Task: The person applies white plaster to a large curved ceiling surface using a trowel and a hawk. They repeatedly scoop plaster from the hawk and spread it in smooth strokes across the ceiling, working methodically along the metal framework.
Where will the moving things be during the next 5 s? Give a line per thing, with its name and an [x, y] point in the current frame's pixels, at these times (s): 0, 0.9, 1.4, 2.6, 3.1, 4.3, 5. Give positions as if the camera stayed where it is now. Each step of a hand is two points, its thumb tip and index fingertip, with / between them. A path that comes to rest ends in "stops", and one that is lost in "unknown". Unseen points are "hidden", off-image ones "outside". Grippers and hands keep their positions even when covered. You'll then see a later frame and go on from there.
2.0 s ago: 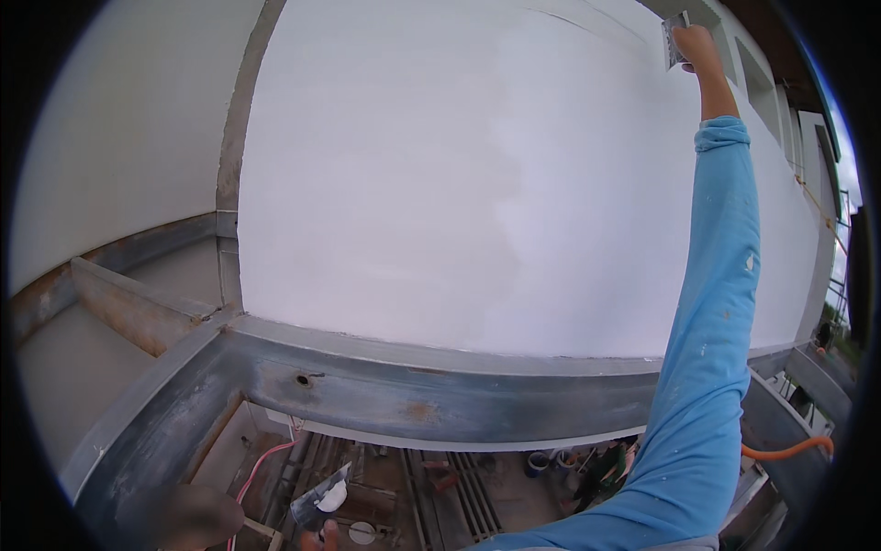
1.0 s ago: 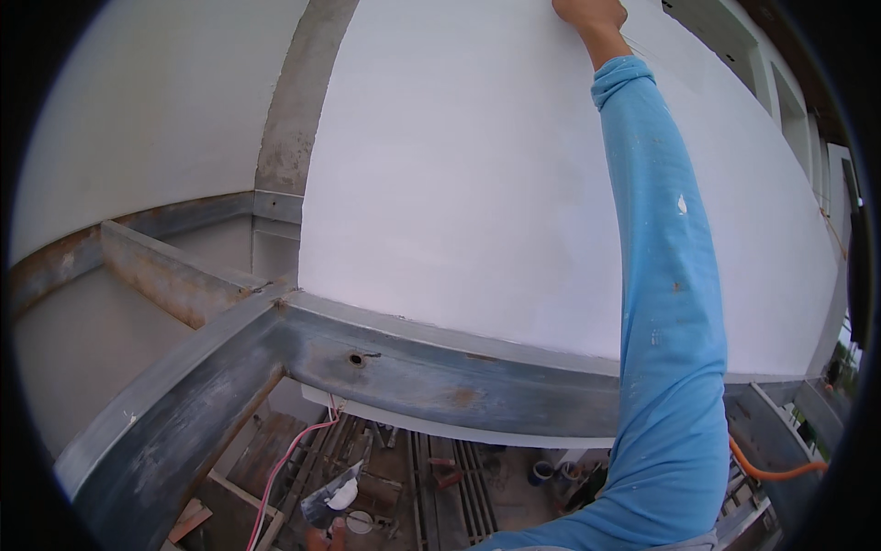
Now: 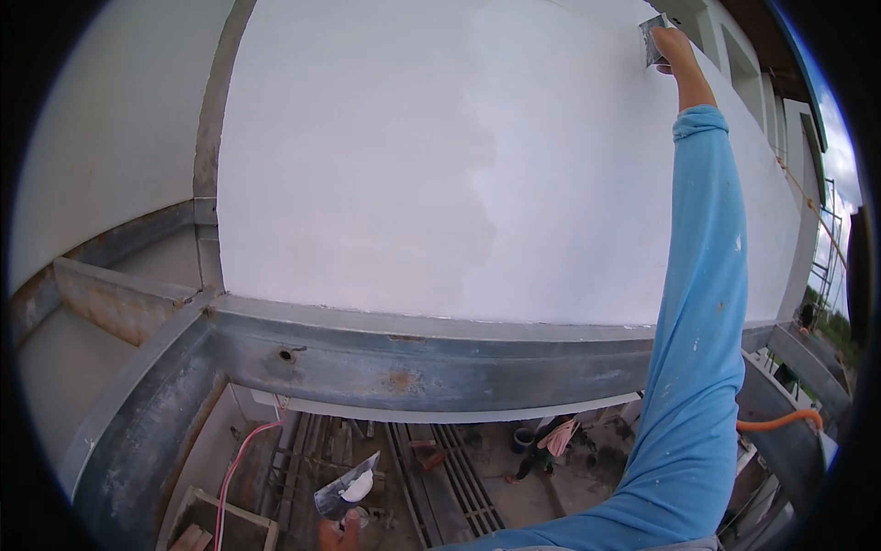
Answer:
wide putty knife with handle: [346, 490] [340, 501] [345, 498] [347, 505] [377, 480] [351, 499] [363, 495]
rectangular steel plastering scraper: [655, 40] [650, 32] [646, 28] hidden [617, 30] hidden [645, 15]
left hand: [359, 512]/[356, 515] [349, 526]/[350, 532] [355, 521]/[356, 514] [356, 524]/[364, 531] [383, 501]/[385, 513] [357, 528]/[361, 527] [370, 521]/[373, 533]
right hand: [654, 31]/[651, 38] outside [640, 16]/[641, 25] outside [626, 43]/[616, 23] outside [642, 7]/[645, 15]

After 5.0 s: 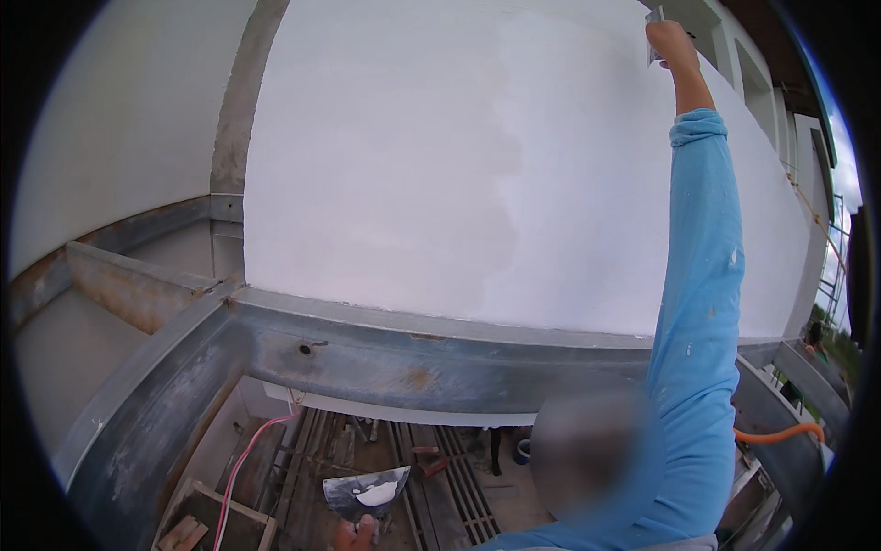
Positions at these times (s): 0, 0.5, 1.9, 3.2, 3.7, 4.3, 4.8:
wide putty knife with handle: [366, 495] [357, 495] [373, 496] [347, 483] [319, 494] [333, 501] [350, 494]
rectangular steel plastering scraper: [655, 33] hidden [402, 23] [628, 10] hidden hidden [664, 48]
left hand: [373, 520]/[375, 532] [364, 518]/[369, 528] [378, 525]/[375, 534] [355, 509]/[354, 509] [333, 518]/[338, 529] [345, 526]/[348, 535] [356, 521]/[351, 519]
right hand: [653, 26]/[655, 33] outside/[590, 3] [407, 31]/[417, 23] outside outside outside [663, 36]/[665, 44]

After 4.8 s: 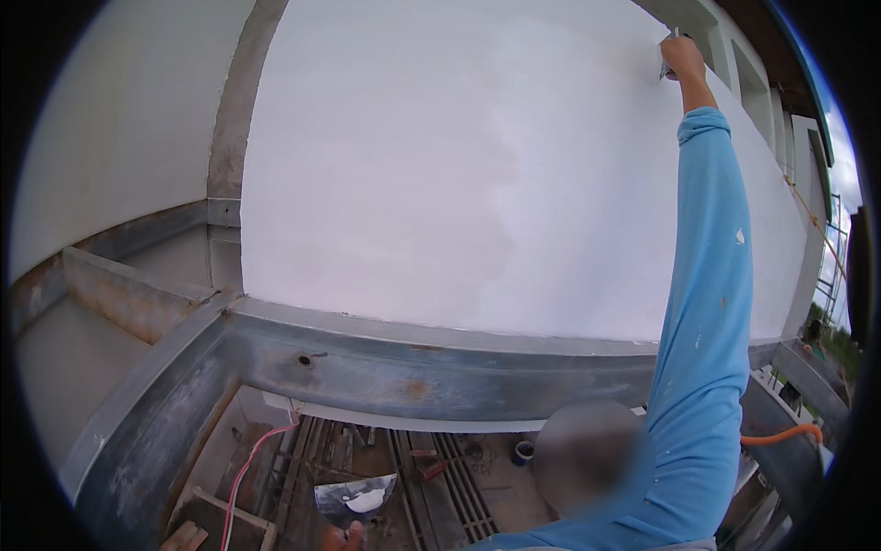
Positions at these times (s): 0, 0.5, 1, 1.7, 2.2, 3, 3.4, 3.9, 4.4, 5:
wide putty knife with handle: [354, 500] [336, 507] [336, 511] [353, 503] [336, 513] [399, 491] [404, 439] [445, 475] [469, 494] [440, 495]
rectangular steel plastering scraper: [669, 52] outside [593, 11] [632, 44] [403, 4] [684, 149] [523, 448] [513, 460] [684, 120] [665, 85]
left hand: [360, 527]/[355, 525] [345, 535]/[335, 529] [347, 536]/[350, 537] [354, 529]/[354, 536] [345, 538]/[346, 536] [402, 521]/[401, 507] [435, 474]/[434, 462] [416, 493]/[449, 463] [449, 513]/[463, 490] [423, 513]/[429, 492]
right hand: [668, 41]/[670, 49] outside outside [630, 52]/[637, 53] [404, 2]/outside [693, 155]/[694, 147] [546, 449]/[541, 433] [534, 449]/[517, 438] [693, 111]/[692, 114] [662, 67]/[659, 77]

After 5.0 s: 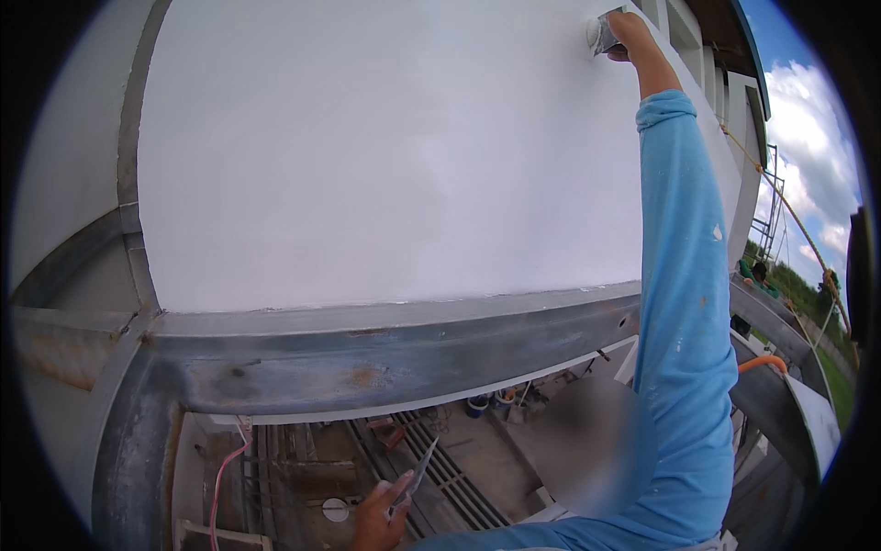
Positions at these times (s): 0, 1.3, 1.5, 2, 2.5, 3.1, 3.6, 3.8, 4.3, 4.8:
wide putty knife with handle: [417, 478] [425, 480] [420, 480] [407, 491] [404, 497] [413, 499] [420, 494] [409, 493] [396, 475] [463, 356]
rectangular steel plastering scraper: [606, 33] [608, 8] [621, 35] [580, 3] [594, 22] [610, 48] [543, 33] [506, 28] [381, 32] [555, 244]
left hand: [405, 500]/[405, 477] [434, 504]/[416, 488] [423, 506]/[407, 492] [415, 522]/[396, 502] [410, 522]/[389, 507] [417, 525]/[409, 516] [422, 518]/[413, 495] [413, 518]/[402, 495] [409, 507]/[397, 492] [443, 397]/[461, 387]
right hand: [604, 16]/[599, 25] outside [622, 23]/[615, 28] outside outside [609, 36]/[606, 45] [572, 14]/[575, 22] outside [388, 33]/[408, 11] [586, 277]/[565, 250]

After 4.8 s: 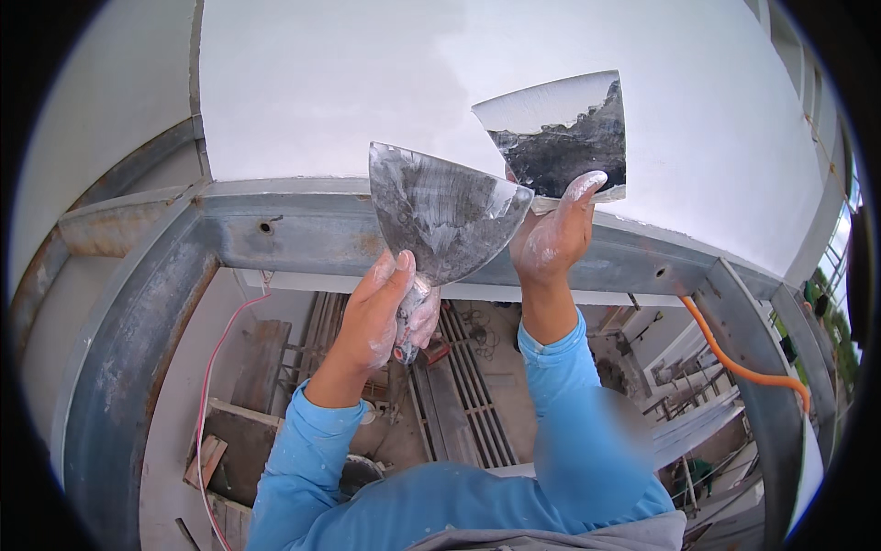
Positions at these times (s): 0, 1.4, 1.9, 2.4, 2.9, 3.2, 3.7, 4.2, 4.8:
wide putty knife with handle: [438, 220] [321, 285] [331, 297] [342, 302] [332, 308] [339, 309] [341, 312] stops
rectangular steel plastering scraper: [560, 138] hidden outside outside outside outside outside outside outside
left hand: [406, 250]/[436, 254] [304, 313]/[325, 313] [315, 323]/[336, 320] [325, 328]/[344, 328] [315, 333]/[335, 332] [320, 332]/[338, 335] [324, 335]/[339, 339] stops
right hand: [590, 177]/[574, 148] outside outside outside outside outside outside outside outside

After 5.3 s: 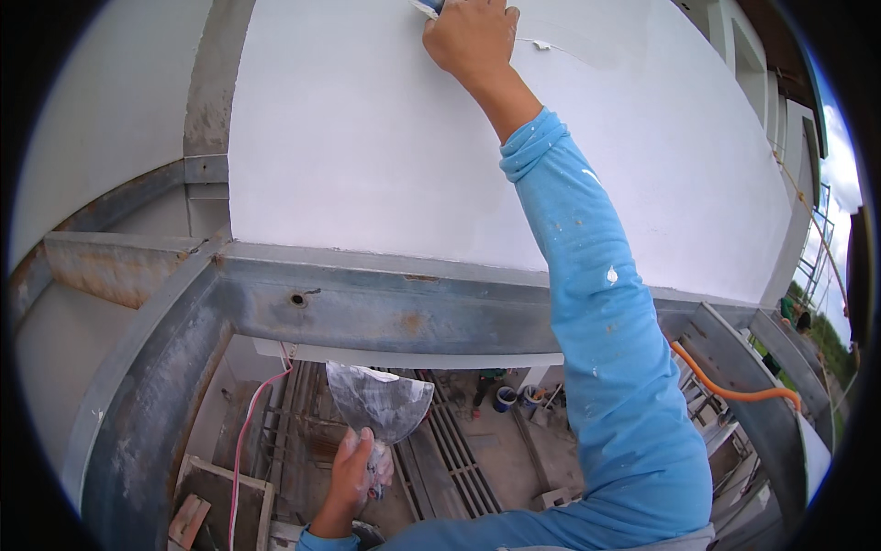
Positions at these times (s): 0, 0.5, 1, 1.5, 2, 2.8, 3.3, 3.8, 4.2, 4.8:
wide putty knife with handle: [379, 402] [368, 402] [362, 404] [370, 404] [369, 403] [395, 370] [286, 345] [296, 397] [295, 403] [299, 419]
rectangular steel plastering scraper: [431, 6] [666, 41] outside outside [632, 26] [365, 321] [629, 28] [657, 6] hidden hidden
left hand: [366, 429]/[378, 427] [355, 429]/[365, 435] [353, 431]/[364, 434] [361, 431]/[367, 437] [359, 428]/[366, 437] [345, 355]/[378, 365] [263, 358]/[298, 377] [282, 415]/[311, 423] [282, 424]/[308, 432] [286, 441]/[314, 447]
right hand: [445, 16]/outside [668, 32]/[664, 39] outside outside [626, 31]/[632, 37] [414, 310]/[347, 318] [639, 39]/[639, 36] outside outside outside

